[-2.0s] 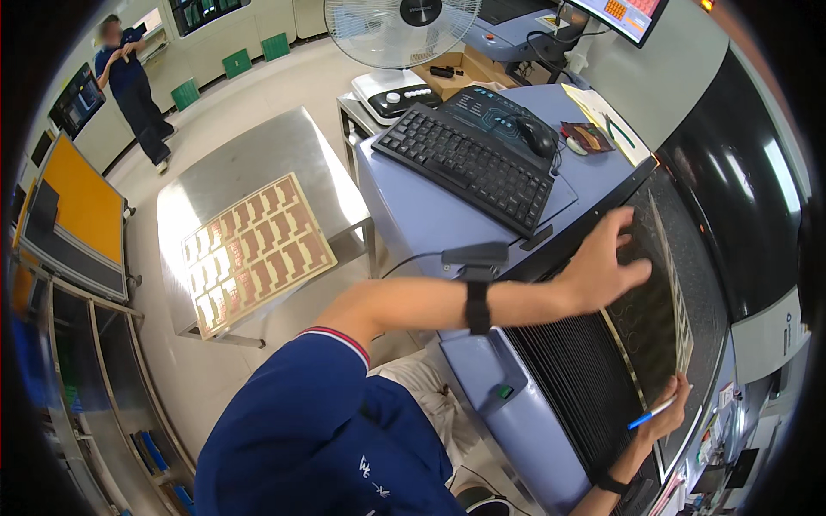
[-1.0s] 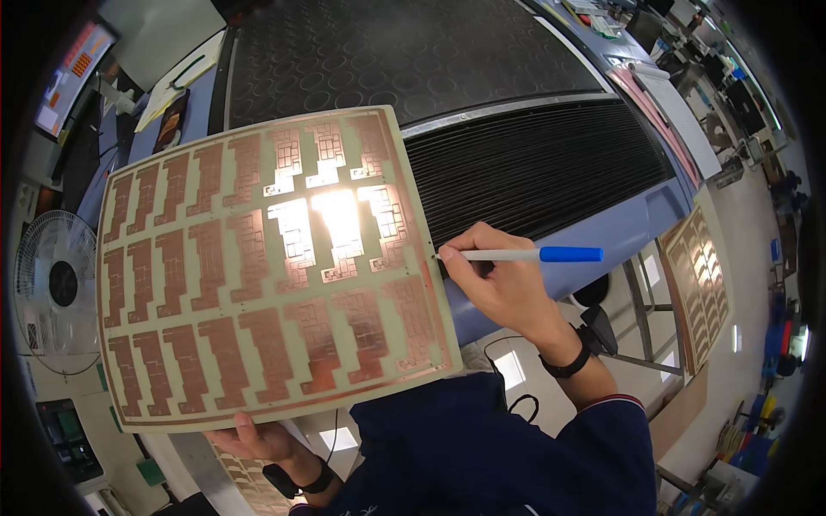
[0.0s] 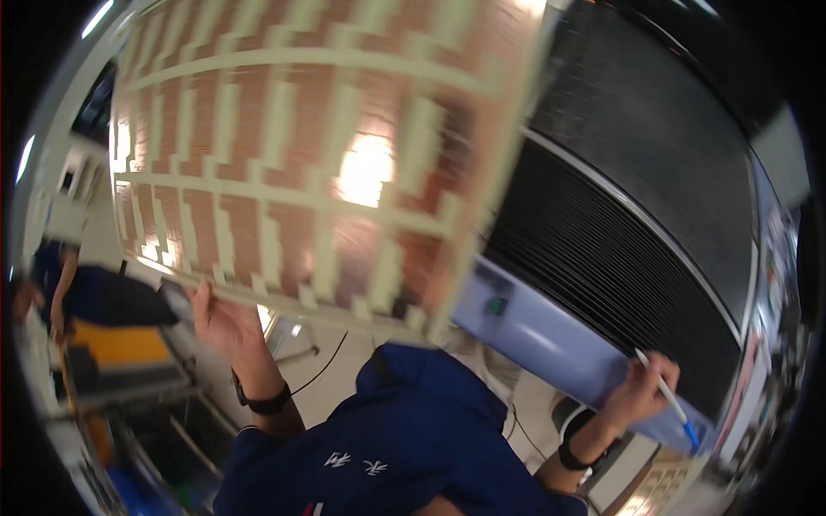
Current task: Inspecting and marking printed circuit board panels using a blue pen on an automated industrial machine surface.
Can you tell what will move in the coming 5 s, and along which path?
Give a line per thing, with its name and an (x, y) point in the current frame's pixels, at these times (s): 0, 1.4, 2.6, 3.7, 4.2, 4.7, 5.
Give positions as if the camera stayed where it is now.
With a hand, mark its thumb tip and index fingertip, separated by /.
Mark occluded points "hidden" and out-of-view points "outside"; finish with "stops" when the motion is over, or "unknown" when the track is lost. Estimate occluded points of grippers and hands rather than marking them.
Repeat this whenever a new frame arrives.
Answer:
white pen with blue cap: (667, 397) (606, 495) outside (676, 448) hidden (661, 194) (633, 217)
copper-patterned circuit board panel: (310, 142) hidden hidden (256, 261) stops
copper-patterned circuit board panel: (658, 490) (632, 506) (762, 411) (738, 236) (745, 135) (671, 132) (666, 133)
left hand: (209, 290)/(197, 254) (258, 248)/(257, 245) (373, 136)/(379, 144) (392, 171)/(394, 174) (402, 170)/(406, 174) (392, 174)/(395, 176) (388, 171)/(392, 174)
right hand: (653, 357)/(648, 362) (610, 495)/(613, 501) (682, 493)/(689, 493) (703, 387)/(703, 381) unknown

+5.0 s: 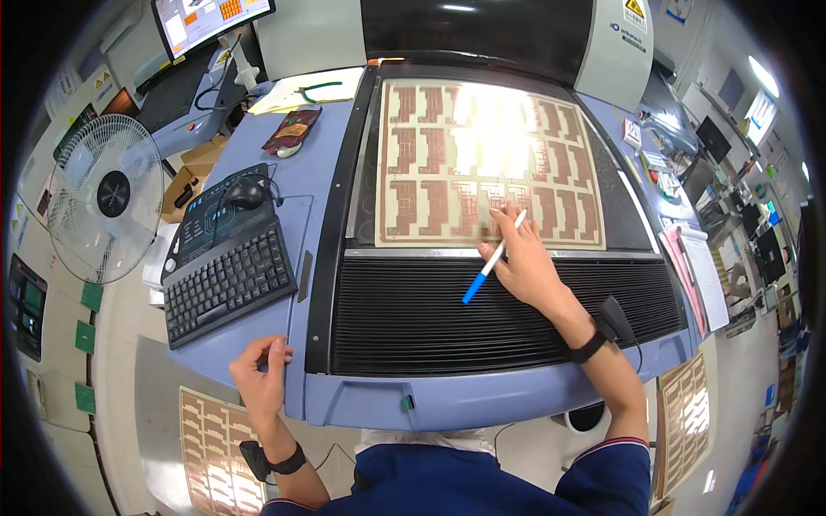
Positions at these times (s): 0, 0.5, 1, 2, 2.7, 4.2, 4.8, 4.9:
white pen with blue cap: (496, 255) (584, 204) (604, 202) (618, 196) (505, 261) (511, 280) (503, 294) (502, 292)
copper-patterned circuit board panel: (490, 161) (486, 165) (498, 152) (504, 145) (477, 185) (471, 92) hidden hidden
dark red snack pouch with gold lettering: (293, 129) (293, 129) (293, 129) (293, 129) (293, 129) (301, 121) (292, 108) (298, 104)
left hand: (277, 340)/(282, 339) (273, 336)/(278, 335) (270, 333)/(276, 334) (267, 332)/(272, 332) (272, 332)/(277, 333) (304, 149)/(298, 137) (304, 134)/(291, 114) (313, 123)/(305, 98)
right hand: (487, 247)/(501, 212) (586, 202)/(607, 197) (605, 188)/(622, 180) (610, 184)/(629, 182) (491, 246)/(488, 234) (494, 255)/(494, 227) (485, 273)/(486, 246) (486, 270)/(487, 243)

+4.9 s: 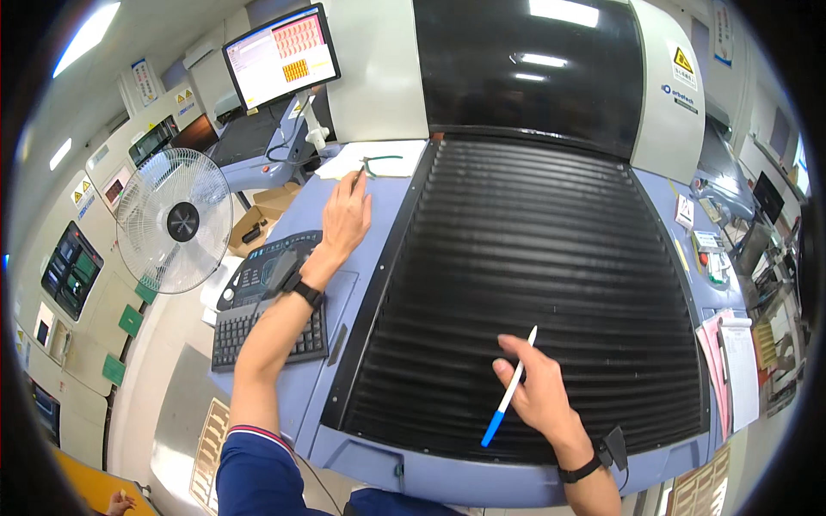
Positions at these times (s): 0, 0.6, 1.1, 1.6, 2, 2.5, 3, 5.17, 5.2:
white pen with blue cap: (510, 387) (560, 374) (555, 380) (555, 388) (553, 388) (548, 398) (553, 399) (570, 391) (568, 390)
dark red snack pouch with gold lettering: (359, 178) (478, 339) (474, 347) (485, 347) (486, 353) (476, 361) (469, 378) (475, 350) (475, 346)
left hand: (368, 201)/(362, 177) (410, 341)/(413, 315) (413, 352)/(415, 336) (422, 368)/(429, 344) (427, 372)/(434, 346) (424, 371)/(416, 357) (441, 404)/(450, 382) (421, 388)/(416, 394) (421, 386)/(415, 392)
right hand: (498, 365)/(506, 339) (521, 340)/(516, 340) (514, 346)/(512, 345) (517, 353)/(516, 344) (517, 351)/(517, 345) (508, 362)/(509, 358) (490, 386)/(492, 368) (501, 365)/(499, 359) (501, 364)/(498, 359)

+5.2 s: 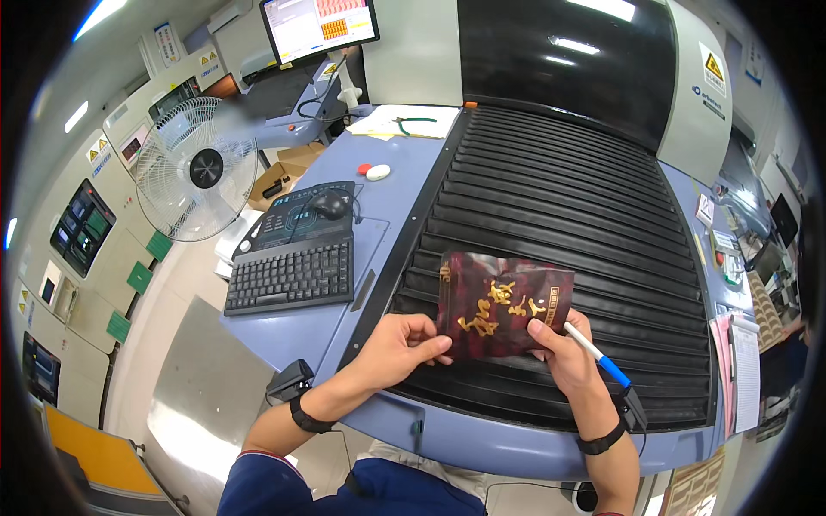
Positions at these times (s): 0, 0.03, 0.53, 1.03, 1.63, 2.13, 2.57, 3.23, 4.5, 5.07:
white pen with blue cap: (598, 355) (596, 354) (603, 333) (606, 332) (606, 331) (611, 328) (602, 333) (602, 440) (601, 435) (626, 425)
copper-patterned circuit board panel: hidden hidden hidden hidden hidden (534, 155) (534, 155) (431, 320) (386, 328) (204, 412)
dark red snack pouch with gold lettering: (505, 307) (504, 303) (404, 163) (367, 149) stops
left hand: (449, 341)/(442, 348) (449, 339)/(441, 347) (390, 167)/(396, 174) (453, 276)/(448, 272) (443, 283)/(439, 276) (426, 270)/(423, 263) (440, 283)/(426, 250) (326, 394)/(307, 346) (273, 400)/(255, 360) (238, 477)/(238, 468)
right hand: (533, 322)/(529, 317) (533, 321)/(528, 317) (565, 292)/(553, 287) (565, 302)/(566, 283) (579, 310)/(580, 288) (584, 301)/(586, 282) (582, 298)/(591, 278) (607, 422)/(574, 389) (570, 408)/(570, 409) (605, 400)/(600, 403)

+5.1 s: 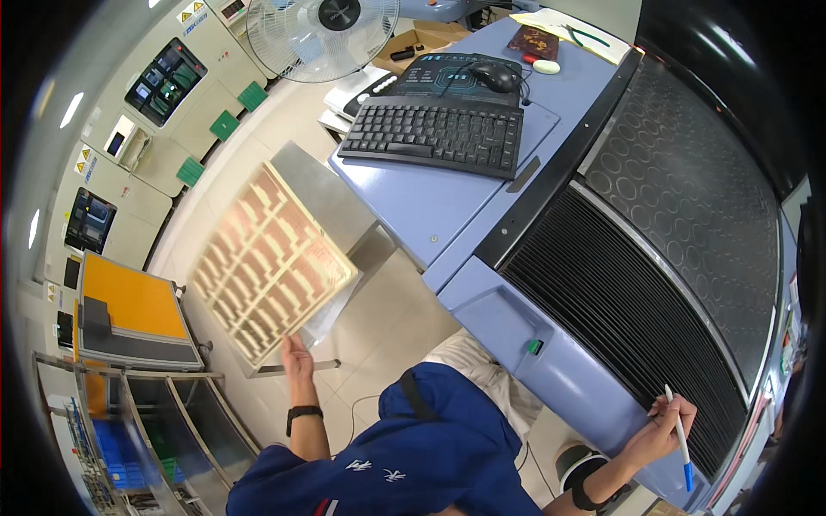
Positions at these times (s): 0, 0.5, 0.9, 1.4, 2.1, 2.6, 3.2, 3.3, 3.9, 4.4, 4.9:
white pen with blue cap: (680, 436) outside outside outside outside (657, 495) (740, 434) (742, 428) (714, 374) (685, 344) (683, 342)
copper-patterned circuit board panel: (268, 262) (286, 274) hidden hidden hidden hidden (295, 277) stops
copper-patterned circuit board panel: outside outside outside hidden hidden hidden hidden (796, 213) (710, 246) (684, 210) (673, 202)
left hand: (279, 337)/(283, 327) (308, 304)/(320, 301) (319, 176)/(339, 176) (432, 154)/(438, 163) (456, 173)/(460, 181) (456, 187)/(461, 192) (660, 170)/(640, 83) (660, 159)/(651, 105) (655, 258)/(676, 249) (610, 276)/(618, 232) (452, 194)/(452, 172)
right hand: (678, 401)/(672, 401) outside outside outside outside (703, 465)/(705, 452) (765, 390)/(777, 365) (767, 381)/(780, 354) (724, 345)/(734, 337) (681, 326)/(698, 298) (661, 337)/(690, 298)

